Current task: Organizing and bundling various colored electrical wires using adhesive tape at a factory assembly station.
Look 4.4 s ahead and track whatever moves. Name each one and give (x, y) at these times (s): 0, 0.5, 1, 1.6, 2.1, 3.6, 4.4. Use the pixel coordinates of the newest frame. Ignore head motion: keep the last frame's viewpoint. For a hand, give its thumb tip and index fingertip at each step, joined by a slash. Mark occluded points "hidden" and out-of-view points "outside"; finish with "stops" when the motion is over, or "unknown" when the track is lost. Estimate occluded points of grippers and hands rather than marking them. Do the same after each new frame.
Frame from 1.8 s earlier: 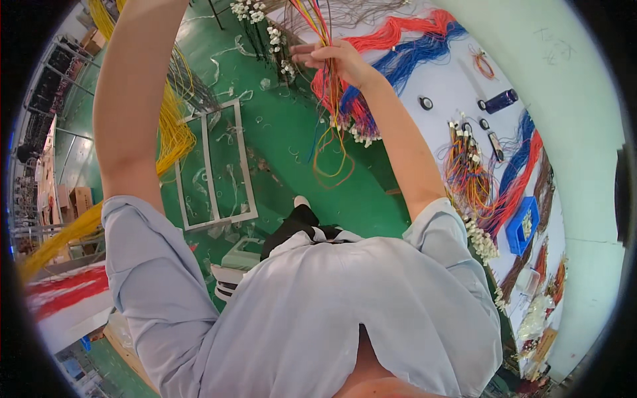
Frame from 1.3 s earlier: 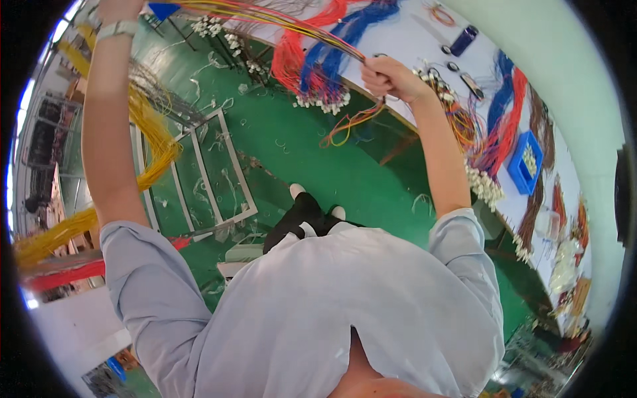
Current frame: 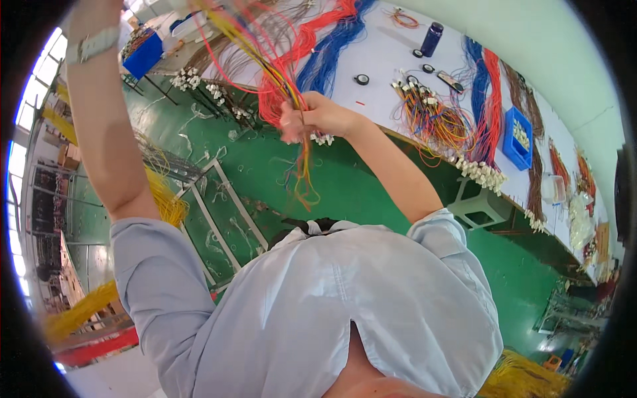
multicolored wire harness with white connectors: (274, 75) (331, 116) (331, 124) (324, 125) (301, 77) (260, 132) (339, 138)
right hand: (283, 120)/(289, 126) (375, 106)/(366, 113) (341, 138)/(348, 138) (346, 157)/(355, 143) (326, 146)/(342, 102) (401, 144)/(403, 155) (350, 152)/(346, 166)

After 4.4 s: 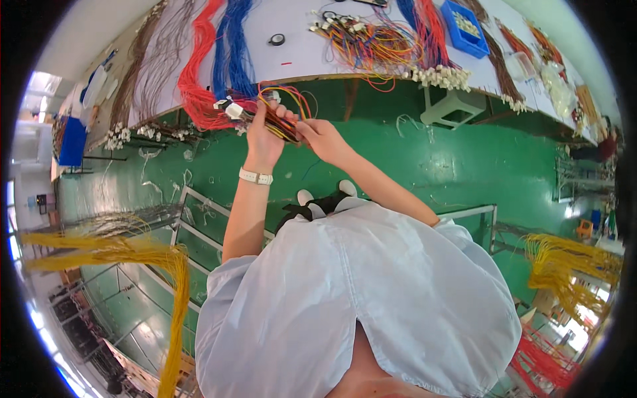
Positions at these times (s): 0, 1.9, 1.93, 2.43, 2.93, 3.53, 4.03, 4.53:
multicolored wire harness with white connectors: (279, 117) (303, 97) (305, 98) (282, 125) (284, 123) (282, 148) (314, 150) (327, 162)
left hand: (263, 100)/(271, 110) (262, 97)/(272, 98) (264, 97)/(274, 99) (271, 99)/(277, 107) (279, 105)/(285, 111) (270, 126)/(276, 129) (302, 132)/(310, 134) (318, 142)/(322, 147)
right hand: (297, 125)/(301, 141) (294, 115)/(301, 79) (296, 111)/(303, 78) (345, 200)/(340, 202) (301, 124)/(293, 106) (373, 83)/(361, 82) (307, 154)/(304, 140) (337, 149)/(338, 149)

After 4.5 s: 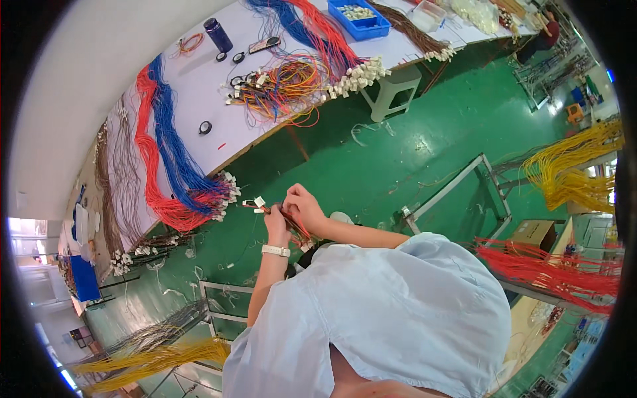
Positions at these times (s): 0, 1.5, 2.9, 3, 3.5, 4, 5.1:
multicolored wire harness with white connectors: (289, 219) (297, 209) (273, 94) hidden hidden hidden hidden
pile of coiled multicolored wire harnesses: (279, 88) (279, 88) (284, 88) (280, 92) (225, 81) (155, 41) (200, 74)
left hand: (276, 203)/(281, 206) (267, 207)/(268, 205) (260, 95)/(263, 103) (261, 96)/(262, 102) (194, 92)/(207, 87) (144, 73)/(157, 63) (228, 77)/(234, 83)
right hand: (287, 206)/(288, 206) (289, 193)/(291, 201) (268, 100)/(282, 89) (265, 106)/(277, 94) (209, 96)/(217, 79) (134, 69)/(140, 49) (223, 89)/(228, 78)

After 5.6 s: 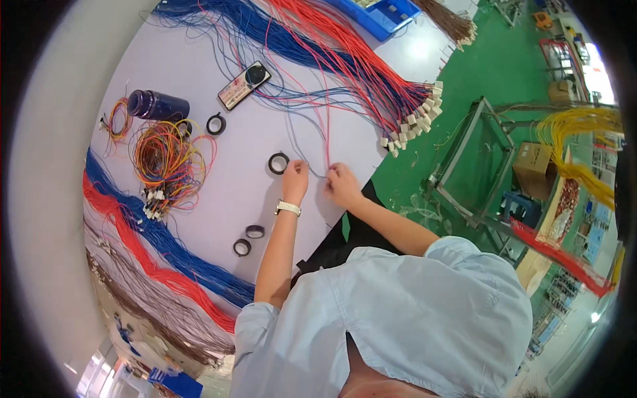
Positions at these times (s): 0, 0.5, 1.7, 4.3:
smartphone in patterned case: (244, 86) (244, 86) (249, 125) hidden
red and blue wire pair with white connector: (320, 176) (416, 110) hidden hidden
bunch of red and blue wires with white connectors: (333, 55) (334, 46) (319, 28) outside
left hand: (305, 161)/(302, 162) (406, 93)/(398, 92) (258, 124)/(260, 138) outside
right hand: (330, 182)/(335, 174) (426, 114)/(421, 106) (275, 52)/(273, 34) (260, 324)/(258, 325)

